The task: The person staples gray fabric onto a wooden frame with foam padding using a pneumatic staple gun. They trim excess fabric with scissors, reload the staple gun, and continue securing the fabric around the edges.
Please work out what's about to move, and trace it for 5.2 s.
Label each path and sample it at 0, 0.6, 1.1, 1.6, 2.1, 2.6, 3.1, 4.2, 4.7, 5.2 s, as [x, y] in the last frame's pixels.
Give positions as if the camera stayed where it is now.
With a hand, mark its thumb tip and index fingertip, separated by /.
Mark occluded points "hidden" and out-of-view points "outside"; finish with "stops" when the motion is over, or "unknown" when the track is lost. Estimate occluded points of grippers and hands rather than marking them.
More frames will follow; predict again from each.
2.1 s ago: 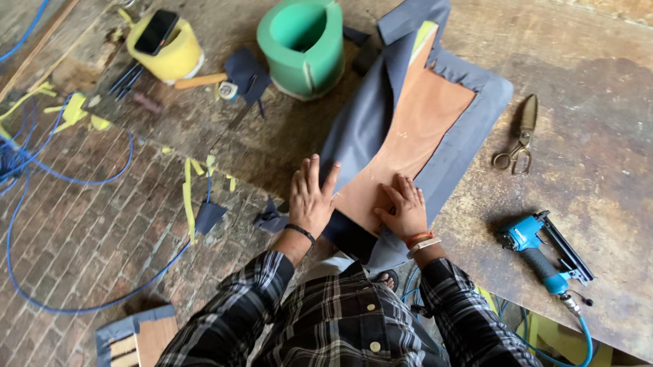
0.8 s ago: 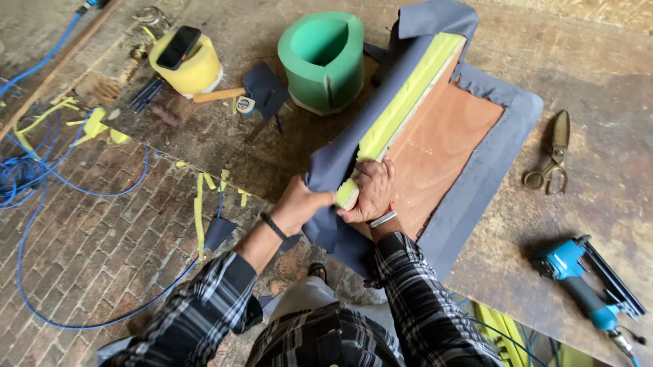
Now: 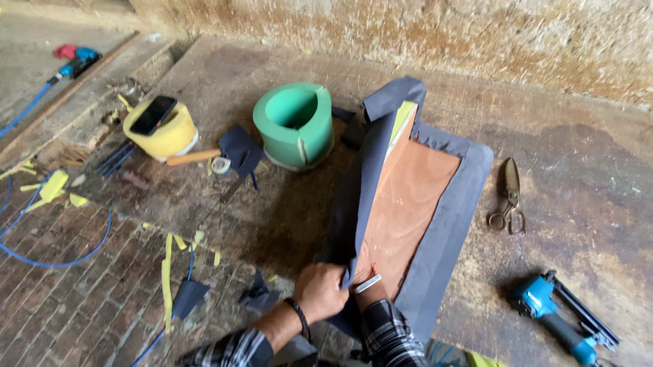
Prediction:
wooden frame covered in gray fabric: [406, 209] [408, 208] [415, 214] [420, 213] [415, 214] [413, 223] [413, 223] [411, 228] [409, 238] [410, 239]
blue pneumatic staple gun: [559, 316] [559, 316] [559, 316] [559, 316] [559, 316] [559, 316] [495, 318] [440, 236] [445, 250] [445, 250]
left hand: [344, 283]/[344, 282] [349, 288]/[351, 286] [335, 218]/[342, 213] [364, 224]/[351, 190] [360, 224]/[371, 208] [349, 231]/[366, 210] [350, 228]/[368, 209] [354, 252]/[352, 202] [348, 246]/[354, 224] [351, 244]/[350, 225]
right hand: [339, 263]/[347, 235] [362, 195]/[361, 202] [389, 213]/[376, 206] [387, 224]/[373, 214] [367, 214]/[362, 210] [503, 336]/[555, 311] [477, 317]/[486, 318] [418, 244]/[431, 217] [368, 263]/[362, 262] [359, 268]/[361, 270]

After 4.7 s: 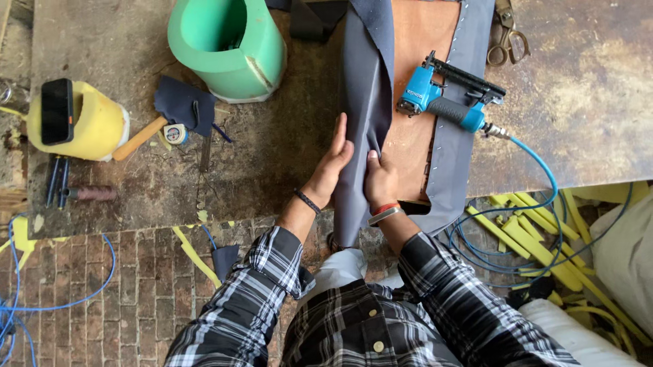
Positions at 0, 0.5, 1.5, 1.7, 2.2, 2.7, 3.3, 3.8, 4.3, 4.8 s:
wooden frame covered in gray fabric: [406, 102] [407, 105] [401, 97] [400, 95] [400, 95] [398, 97] [343, 160] [339, 159] [354, 155] [381, 135]
blue pneumatic staple gun: [449, 97] [449, 97] [441, 87] [433, 120] [400, 180] [404, 194] [566, 114] [598, 95] stops
large brass scissors: [506, 25] [506, 25] [506, 25] [506, 25] [506, 25] [506, 25] [506, 25] [506, 25] [500, 16] [533, 46]
left hand: [348, 141]/[343, 115] [348, 139]/[337, 120] [354, 172]/[331, 131] [353, 174]/[328, 131] [349, 178]/[327, 133] [348, 183]/[327, 133] [262, 213]/[238, 185] [293, 240]/[274, 228] [341, 139]/[300, 85] [353, 90]/[348, 70]
right hand: [373, 149]/[365, 151] [365, 159]/[367, 160] [417, 116]/[437, 70] [412, 136]/[433, 113] [386, 179]/[390, 184] [381, 195]/[388, 199] [540, 134]/[552, 112] [534, 79]/[533, 70] [487, 49]/[506, 40] [513, 75]/[510, 89]

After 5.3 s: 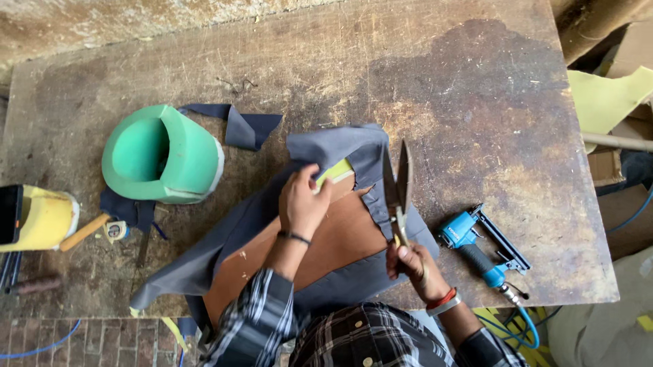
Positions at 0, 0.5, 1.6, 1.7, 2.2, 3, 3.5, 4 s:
wooden frame covered in gray fabric: [306, 240] [299, 234] [298, 246] [297, 246] [291, 243] stops
large brass scissors: [398, 212] [369, 226] [382, 192] [380, 192] [383, 166] [365, 142] [353, 158] [450, 137]
small gray fabric offcut: hidden hidden hidden hidden hidden [335, 181] [329, 225] [275, 310]
left hand: [329, 180]/[316, 169] [339, 134]/[326, 128] [351, 182]/[335, 171] [351, 183]/[335, 171] [356, 198]/[337, 183] [360, 204]/[341, 187] [344, 256]/[324, 237] [332, 202]/[335, 187]
right hand: [403, 250]/[395, 262] [385, 267]/[373, 277] [393, 223]/[394, 244] [394, 226]/[404, 243] [414, 186]/[422, 191] [405, 149]/[391, 143] [391, 164]/[388, 159] [443, 160]/[455, 165]

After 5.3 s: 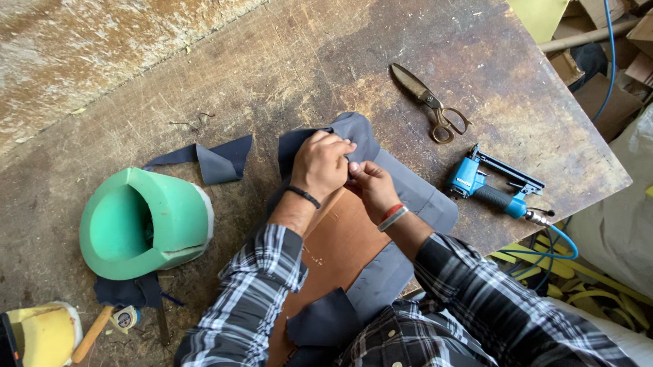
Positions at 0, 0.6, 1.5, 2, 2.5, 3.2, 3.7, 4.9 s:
wooden frame covered in gray fabric: [342, 240] [336, 233] [335, 237] [332, 238] [328, 236] [329, 234] stops
blue pneumatic staple gun: [492, 188] [492, 188] [492, 188] [492, 188] [492, 188] [422, 171] [383, 169] [401, 151]
left hand: [341, 153]/[351, 149] [338, 157]/[331, 143] [345, 150]/[337, 145] [343, 152]/[335, 148] [339, 157]/[330, 144] [337, 157]/[333, 133] stops
right hand: [353, 163]/[353, 171] [402, 178]/[407, 171] [348, 154]/[344, 156] [346, 155]/[343, 162] [359, 187]/[357, 188] [436, 187]/[423, 153] [398, 185]/[375, 151] [393, 169]/[402, 164]

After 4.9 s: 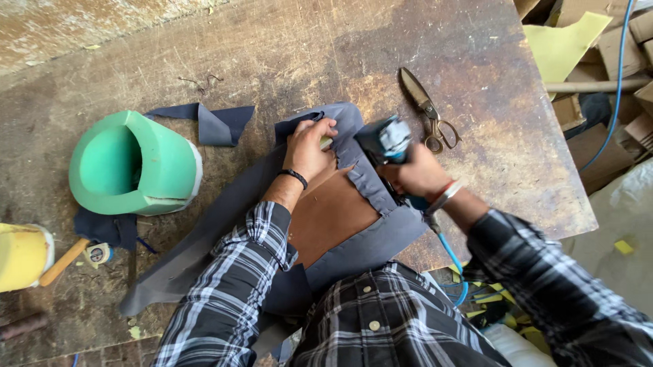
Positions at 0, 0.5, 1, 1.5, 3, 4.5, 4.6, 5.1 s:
wooden frame covered in gray fabric: [311, 219] [306, 231] [308, 230] [309, 228] [312, 222] [315, 230] stops
blue pneumatic staple gun: [393, 158] [381, 136] [379, 147] [417, 154] [456, 201] stops
left hand: [327, 149]/[333, 127] [339, 146]/[347, 136] [342, 140]/[346, 133] [341, 146]/[342, 132] [344, 114]/[356, 107] [378, 144]/[393, 130] [381, 150]/[391, 126] [370, 177]/[369, 126]
right hand: [381, 172]/[390, 170] [374, 151]/[381, 152] [371, 156]/[383, 159] [401, 163]/[409, 160] [352, 144]/[349, 155] [368, 188]/[363, 185] [368, 188]/[363, 186] [363, 178]/[362, 182]

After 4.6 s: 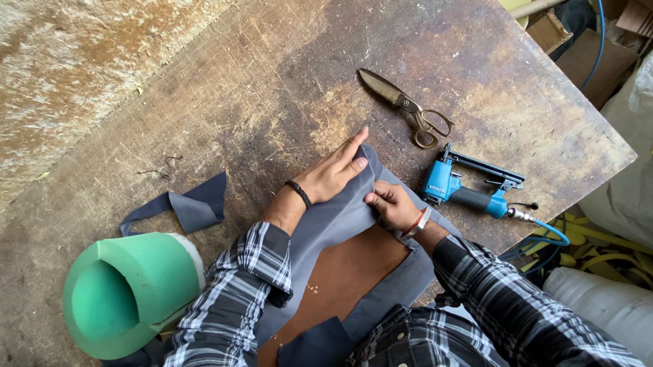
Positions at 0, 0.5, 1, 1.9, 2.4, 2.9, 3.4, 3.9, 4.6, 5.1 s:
wooden frame covered in gray fabric: [332, 267] [332, 270] [326, 267] [329, 261] [330, 263] [330, 262] [329, 227] [336, 233] [350, 234] [356, 231]
blue pneumatic staple gun: [467, 186] [467, 186] [467, 186] [404, 201] [400, 199] [411, 209] [368, 162] [385, 183] stops
left hand: [364, 160]/[364, 127] [364, 192]/[341, 138] [356, 175]/[344, 123] [350, 171]/[343, 120] [345, 178]/[340, 121] [345, 181]/[331, 119] [292, 111]/[245, 90] [265, 212]/[259, 184] [270, 140]/[268, 113] [271, 118]/[275, 98]
right hand: [367, 198]/[362, 197] [358, 190]/[359, 193] [370, 184]/[368, 176] [415, 214]/[389, 181] [408, 211]/[387, 182] [415, 226]/[389, 185] [369, 178]/[343, 162] [306, 144]/[302, 168] [318, 122]/[321, 130] [329, 126]/[330, 134]

